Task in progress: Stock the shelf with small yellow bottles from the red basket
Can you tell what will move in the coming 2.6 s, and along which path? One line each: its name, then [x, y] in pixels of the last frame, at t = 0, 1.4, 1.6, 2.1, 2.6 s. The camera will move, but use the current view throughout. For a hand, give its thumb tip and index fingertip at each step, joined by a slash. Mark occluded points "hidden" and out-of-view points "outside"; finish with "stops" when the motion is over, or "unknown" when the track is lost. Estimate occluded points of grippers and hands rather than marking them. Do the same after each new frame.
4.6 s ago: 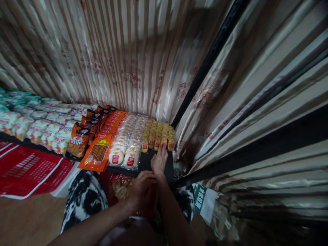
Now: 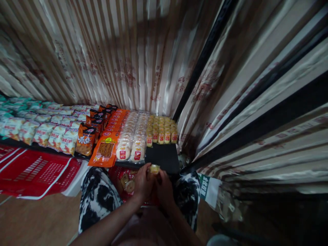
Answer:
small yellow pack with red label: [154, 169] [156, 140] stops
left hand: [150, 175]/[150, 165] [155, 151]/[155, 145] [155, 150]/[155, 145] [157, 148]/[157, 144] [158, 151]/[159, 145]
right hand: [155, 176]/[155, 170] [158, 143]/[159, 140] [158, 144]/[159, 140] [159, 148]/[159, 141] [158, 149]/[156, 142]

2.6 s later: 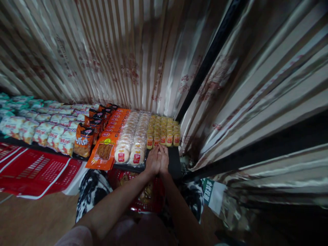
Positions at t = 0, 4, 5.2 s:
small yellow pack with red label: hidden [140, 188] [152, 172]
left hand: [159, 155]/[160, 148] [137, 191]/[140, 182] [149, 181]/[150, 179]
right hand: [159, 152]/[157, 145] [146, 186]/[143, 185] [155, 173]/[154, 167]

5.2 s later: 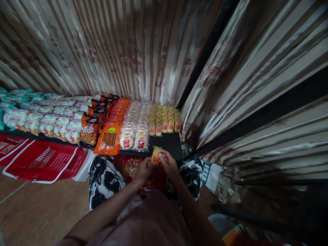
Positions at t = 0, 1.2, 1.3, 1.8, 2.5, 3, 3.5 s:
small yellow pack with red label: [156, 155] [168, 133] [168, 132] stops
left hand: [154, 162]/[155, 161] [167, 144]/[166, 138] [166, 142]/[167, 138] [167, 139]/[168, 135] stops
right hand: [160, 154]/[158, 151] [169, 138]/[170, 135] [169, 137]/[169, 134] [168, 135]/[169, 131] [169, 138]/[167, 132] stops

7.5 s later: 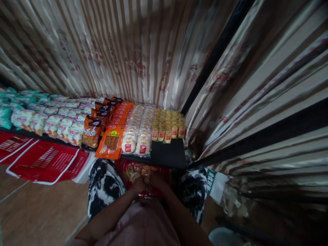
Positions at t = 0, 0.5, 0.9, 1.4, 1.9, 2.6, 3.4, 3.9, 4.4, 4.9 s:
small yellow pack with red label: hidden [146, 176] [146, 176] [150, 178] [151, 176] [157, 169] [167, 159] [169, 157] [173, 153] [174, 151]

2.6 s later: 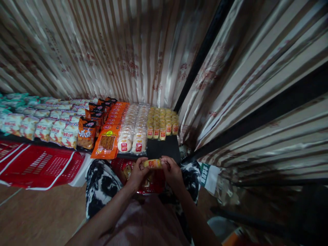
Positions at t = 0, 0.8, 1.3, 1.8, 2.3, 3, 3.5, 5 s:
small yellow pack with red label: [153, 164] [163, 154] [164, 152] [169, 148] [170, 147] [173, 139] [171, 135] [170, 133]
left hand: [151, 166]/[147, 160] [162, 158]/[159, 156] [163, 156]/[162, 155] [163, 154]/[167, 150] [164, 151]/[167, 151] [169, 145]/[171, 143] [170, 141]/[172, 141] [169, 144]/[173, 142]
right hand: [163, 162]/[160, 162] [165, 155]/[170, 146] [166, 154]/[171, 146] [168, 151]/[173, 141] [168, 151]/[174, 143] [172, 145]/[177, 137] [171, 141]/[176, 133] [169, 144]/[170, 135]

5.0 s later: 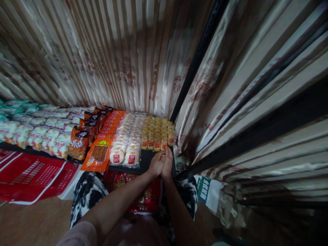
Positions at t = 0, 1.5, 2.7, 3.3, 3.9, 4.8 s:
left hand: [163, 156]/[168, 154] [130, 122]/[131, 116] [131, 123]/[132, 117] [132, 120]/[133, 116] [131, 122]/[134, 116] [129, 130]/[131, 123]
right hand: [164, 156]/[165, 146] [132, 118]/[134, 116] [132, 116]/[136, 115] [133, 116]/[136, 115] [132, 117]/[135, 115] [129, 124]/[131, 122]

